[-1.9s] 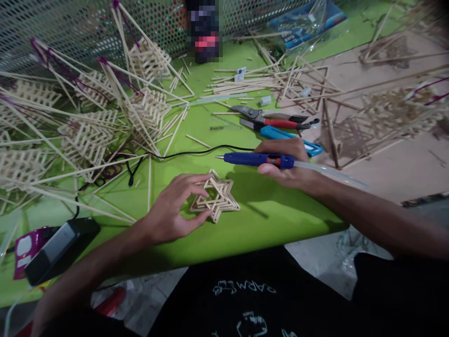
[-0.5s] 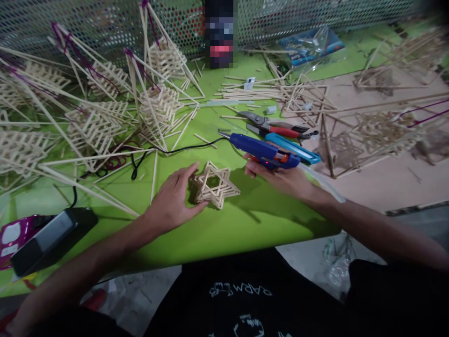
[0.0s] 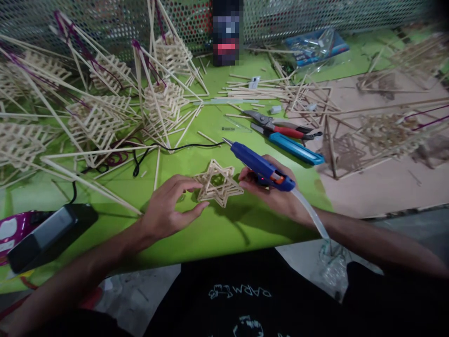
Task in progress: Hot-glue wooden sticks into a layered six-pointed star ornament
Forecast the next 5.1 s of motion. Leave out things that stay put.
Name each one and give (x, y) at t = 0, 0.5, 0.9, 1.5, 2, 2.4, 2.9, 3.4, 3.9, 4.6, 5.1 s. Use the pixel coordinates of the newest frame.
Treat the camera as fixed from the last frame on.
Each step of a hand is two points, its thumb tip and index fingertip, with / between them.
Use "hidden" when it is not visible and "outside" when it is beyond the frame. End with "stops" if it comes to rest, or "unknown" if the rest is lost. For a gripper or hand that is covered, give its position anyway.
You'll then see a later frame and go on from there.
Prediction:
blue hot glue gun: (261, 167) (251, 176) (247, 179) (246, 180) (246, 180) (247, 179) (245, 180) stops
right hand: (239, 184)/(248, 172) (236, 194)/(243, 174) (235, 196)/(240, 176) stops

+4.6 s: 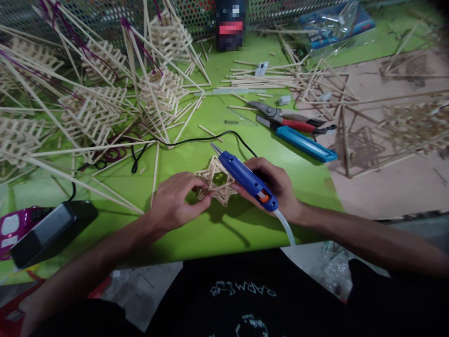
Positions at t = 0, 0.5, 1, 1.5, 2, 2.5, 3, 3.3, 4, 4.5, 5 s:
blue hot glue gun: (247, 180) (247, 180) (253, 178) (266, 168) (270, 165) (270, 165) (271, 165) (269, 166) (284, 158) (281, 160) (276, 171)
layered six-pointed wooden star: (219, 181) (219, 181) (219, 181) (218, 180) (217, 186) stops
left hand: (210, 194)/(206, 191) (210, 194)/(206, 191) (209, 202)/(200, 165) (206, 200)/(199, 163) (215, 217)/(196, 160) (205, 209)/(197, 157) (205, 210)/(200, 162) (206, 224)/(224, 198) stops
right hand: (236, 192)/(241, 175) (235, 193)/(242, 175) (238, 193)/(247, 173) (241, 186)/(256, 167) (246, 178)/(259, 163) (246, 179)/(260, 164) (245, 182)/(261, 164) (245, 183)/(260, 165) (265, 166)/(259, 165) (278, 157)/(268, 169) (269, 167)/(275, 179)

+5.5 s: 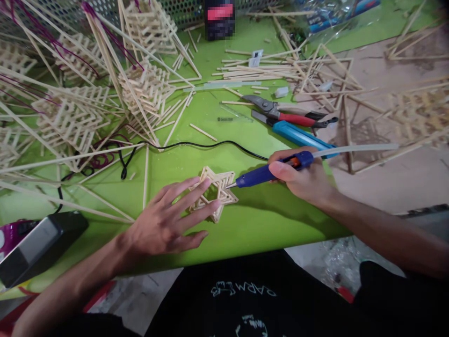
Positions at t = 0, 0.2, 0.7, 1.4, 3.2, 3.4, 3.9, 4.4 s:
blue hot glue gun: (273, 170) (272, 172) (271, 173) (271, 175) (277, 227) (276, 225) (273, 225) (277, 226)
right hand: (262, 162)/(273, 177) (261, 163)/(271, 176) (259, 164)/(274, 180) (256, 170)/(273, 183) (261, 196)/(276, 202) (260, 211)/(273, 205) (264, 236)/(272, 210) (266, 234)/(275, 205)

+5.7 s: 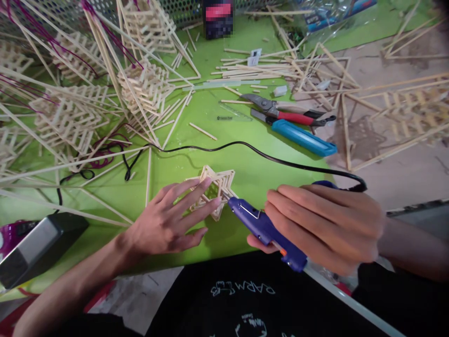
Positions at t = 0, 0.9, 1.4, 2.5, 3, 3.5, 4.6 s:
blue hot glue gun: (267, 232) (251, 241) (255, 241) (281, 171) (260, 167) (259, 165) (275, 184)
right hand: (256, 232)/(267, 210) (251, 234)/(261, 222) (248, 242)/(263, 222) (260, 174)/(269, 176) (245, 169)/(261, 169) (242, 167)/(259, 167) (252, 195)/(273, 182)

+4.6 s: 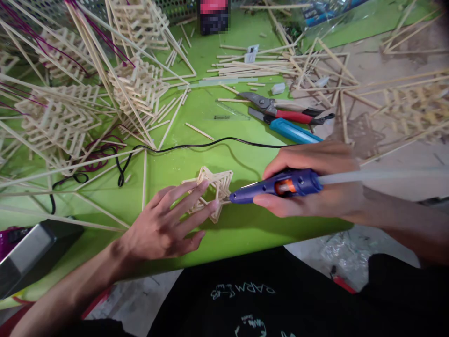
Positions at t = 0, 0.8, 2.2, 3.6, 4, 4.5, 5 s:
blue hot glue gun: (274, 187) (293, 182) (223, 168) stops
left hand: (199, 227)/(216, 207) (199, 226)/(215, 205) (197, 228)/(214, 209) (196, 227)/(212, 214) (196, 228)/(214, 214) (195, 229)/(213, 215) (199, 216)/(191, 172)
right hand: (250, 199)/(272, 185) (273, 189)/(275, 176) (217, 185)/(215, 154) (215, 187)/(214, 155) (215, 187)/(214, 155) (214, 190)/(214, 155) (217, 188)/(216, 153)

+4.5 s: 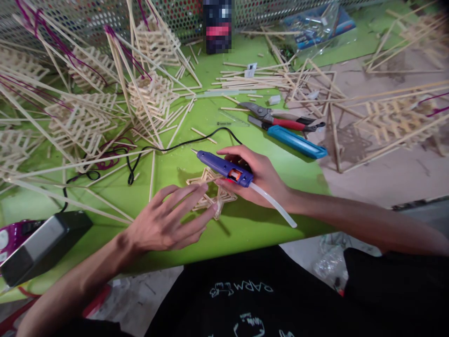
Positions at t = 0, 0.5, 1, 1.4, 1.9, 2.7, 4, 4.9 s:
blue hot glue gun: (224, 168) (226, 167) (237, 155) (249, 153) (257, 148) (255, 148) (263, 143) (262, 162)
left hand: (198, 223)/(216, 208) (202, 211)/(197, 170) (206, 210)/(192, 167) (203, 216)/(191, 165) (195, 206)/(193, 165) (203, 212)/(189, 168) (197, 211)/(209, 193) (196, 214)/(207, 194)
right hand: (217, 186)/(218, 154) (220, 183)/(220, 153) (228, 172)/(232, 144) (238, 168)/(243, 142) (244, 162)/(250, 136) (243, 162)/(250, 137) (253, 152)/(259, 143) (256, 166)/(262, 165)

